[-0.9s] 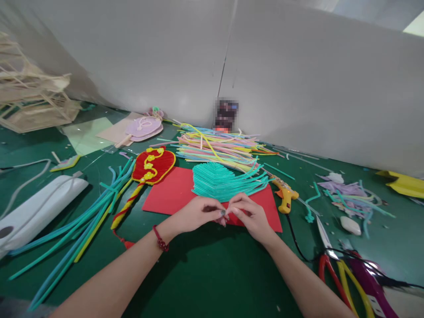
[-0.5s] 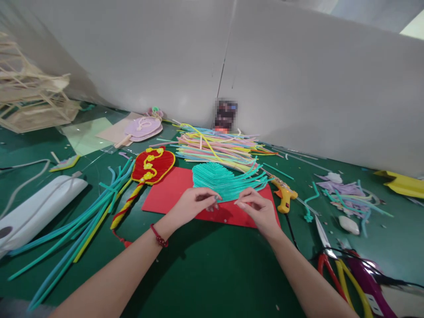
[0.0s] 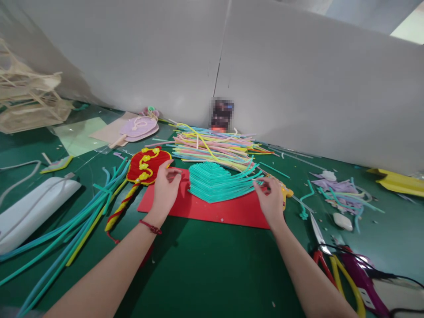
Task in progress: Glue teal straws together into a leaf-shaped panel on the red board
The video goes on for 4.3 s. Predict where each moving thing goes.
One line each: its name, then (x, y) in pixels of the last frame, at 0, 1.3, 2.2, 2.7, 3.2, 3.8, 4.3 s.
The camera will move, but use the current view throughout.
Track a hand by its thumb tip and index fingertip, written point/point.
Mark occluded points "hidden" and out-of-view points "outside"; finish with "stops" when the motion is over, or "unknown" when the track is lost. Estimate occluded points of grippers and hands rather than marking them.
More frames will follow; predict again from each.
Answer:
left hand: (180, 173)/(179, 163) (207, 197)/(211, 199) (186, 178)/(189, 178) (192, 184)/(191, 178) (213, 203)/(210, 183) (209, 195)/(209, 180) (192, 179)/(193, 171)
right hand: (256, 181)/(256, 185) (235, 194)/(234, 195) (237, 194)/(236, 194) (236, 194)/(236, 195) (237, 191)/(235, 185) (230, 194)/(228, 181) (261, 195)/(266, 185)

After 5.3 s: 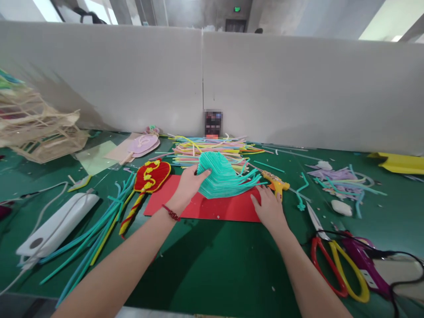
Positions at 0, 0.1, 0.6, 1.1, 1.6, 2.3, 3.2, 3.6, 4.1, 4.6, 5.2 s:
teal leaf-shaped panel: (221, 177) (222, 176) (220, 169) (217, 193) (211, 194) stops
red and yellow tasseled fan: (152, 176) (152, 176) (152, 176) (152, 176) (152, 176) (151, 169) (240, 171) (242, 180) (230, 186) (241, 178) (207, 193)
left hand: (213, 169)/(211, 170) (214, 167)/(212, 169) (206, 160)/(206, 157) (202, 183)/(202, 179) (196, 194)/(196, 182) (149, 188)/(147, 176) (177, 174)/(182, 169) (181, 179)/(186, 174) (179, 179)/(184, 176) (170, 174)/(176, 172) (188, 182)/(192, 178)
right hand: (253, 195)/(255, 187) (254, 195)/(255, 186) (266, 183)/(250, 184) (276, 181)/(260, 171) (253, 190)/(255, 176) (253, 190)/(259, 175) (244, 174)/(243, 172) (248, 178)/(245, 180) (237, 177)/(238, 178) (241, 177)/(240, 179) (215, 183)/(220, 180)

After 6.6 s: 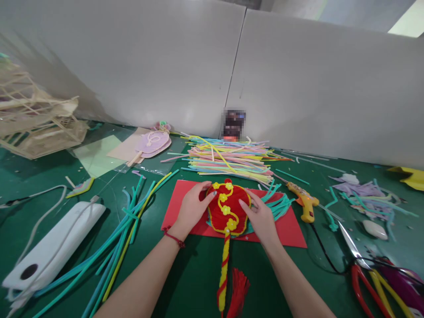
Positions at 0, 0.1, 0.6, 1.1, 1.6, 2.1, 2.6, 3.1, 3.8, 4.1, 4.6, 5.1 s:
red and yellow tasseled fan: (229, 208) (228, 209) (226, 211) (225, 212) (225, 211) (226, 208) (227, 205) (227, 205) (224, 203) (229, 198) (181, 127) (181, 149)
left hand: (213, 192)/(212, 184) (215, 196)/(215, 185) (213, 196)/(216, 185) (213, 198)/(217, 186) (218, 187)/(222, 179) (213, 194)/(221, 188) (217, 214)/(225, 211) (217, 216)/(224, 210) (209, 202)/(209, 195) (223, 207)/(224, 192) (194, 144)/(189, 133) (177, 188)/(184, 183)
right hand: (240, 200)/(243, 190) (241, 201)/(243, 191) (245, 193)/(239, 188) (245, 194)/(237, 189) (240, 188)/(234, 184) (253, 204)/(245, 197) (247, 234)/(236, 223) (247, 234)/(237, 224) (252, 230)/(245, 226) (252, 228)/(246, 226) (276, 223)/(266, 215) (267, 227)/(257, 220)

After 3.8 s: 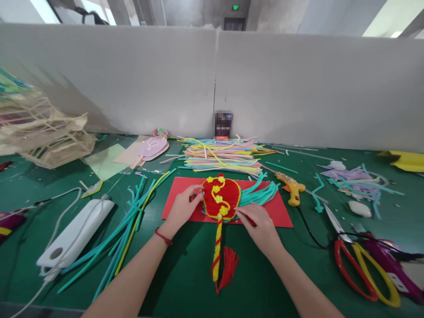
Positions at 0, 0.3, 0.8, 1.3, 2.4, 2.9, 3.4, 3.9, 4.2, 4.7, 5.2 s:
red and yellow tasseled fan: (221, 198) (224, 192) (176, 132) (177, 151) stops
bunch of teal, blue and yellow fuzzy straws: (128, 224) (128, 224) (128, 224) (128, 224) (156, 215) (147, 226) (131, 220) (137, 222) stops
single teal fuzzy straw: hidden hidden hidden hidden hidden hidden (308, 178) (265, 193) (250, 210) (242, 219) (276, 227)
left hand: (201, 193)/(203, 188) (213, 196)/(215, 184) (185, 144)/(180, 135) (173, 183)/(180, 179) (210, 193)/(216, 191) (182, 207)/(194, 196) (153, 194)/(158, 188) (229, 208)/(230, 194) (238, 218)/(237, 226) (243, 220)/(240, 233) (230, 207)/(232, 215)
right hand: (239, 214)/(234, 211) (240, 213)/(235, 212) (258, 205)/(250, 200) (251, 209)/(243, 205) (227, 200)/(218, 193) (249, 187)/(236, 194) (317, 181)/(300, 175) (281, 189)/(269, 191) (265, 193)/(261, 187) (258, 195)/(252, 198) (276, 187)/(268, 187)

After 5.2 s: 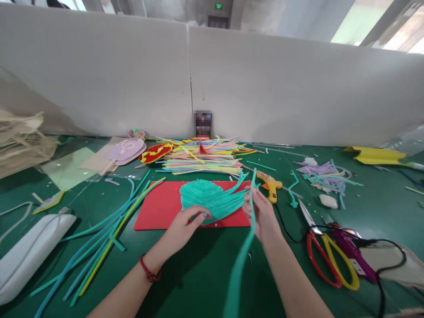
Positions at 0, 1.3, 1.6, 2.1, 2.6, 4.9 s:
single teal fuzzy straw: (252, 230) (232, 201) (233, 202) (241, 190) (235, 191) hidden
left hand: (207, 213)/(210, 220) (211, 219)/(210, 220) (155, 188)/(159, 182) (164, 192)/(166, 184) (156, 193)/(156, 185) (185, 197)/(191, 190)
right hand: (251, 189)/(245, 189) (231, 205)/(229, 208) (233, 205)/(230, 208) (247, 203)/(244, 196) (244, 204)/(241, 193) unknown

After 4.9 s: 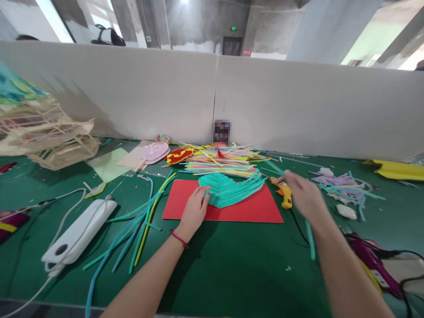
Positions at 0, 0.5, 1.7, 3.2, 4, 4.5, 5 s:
single teal fuzzy straw: hidden (250, 206) (243, 213) (244, 213) (244, 212) (239, 214) (240, 213)
left hand: (208, 192)/(212, 187) (211, 193)/(214, 188) (212, 200)/(212, 202) (210, 198)/(211, 198) (208, 198)/(210, 199) (197, 189)/(199, 191) (207, 202)/(212, 198)

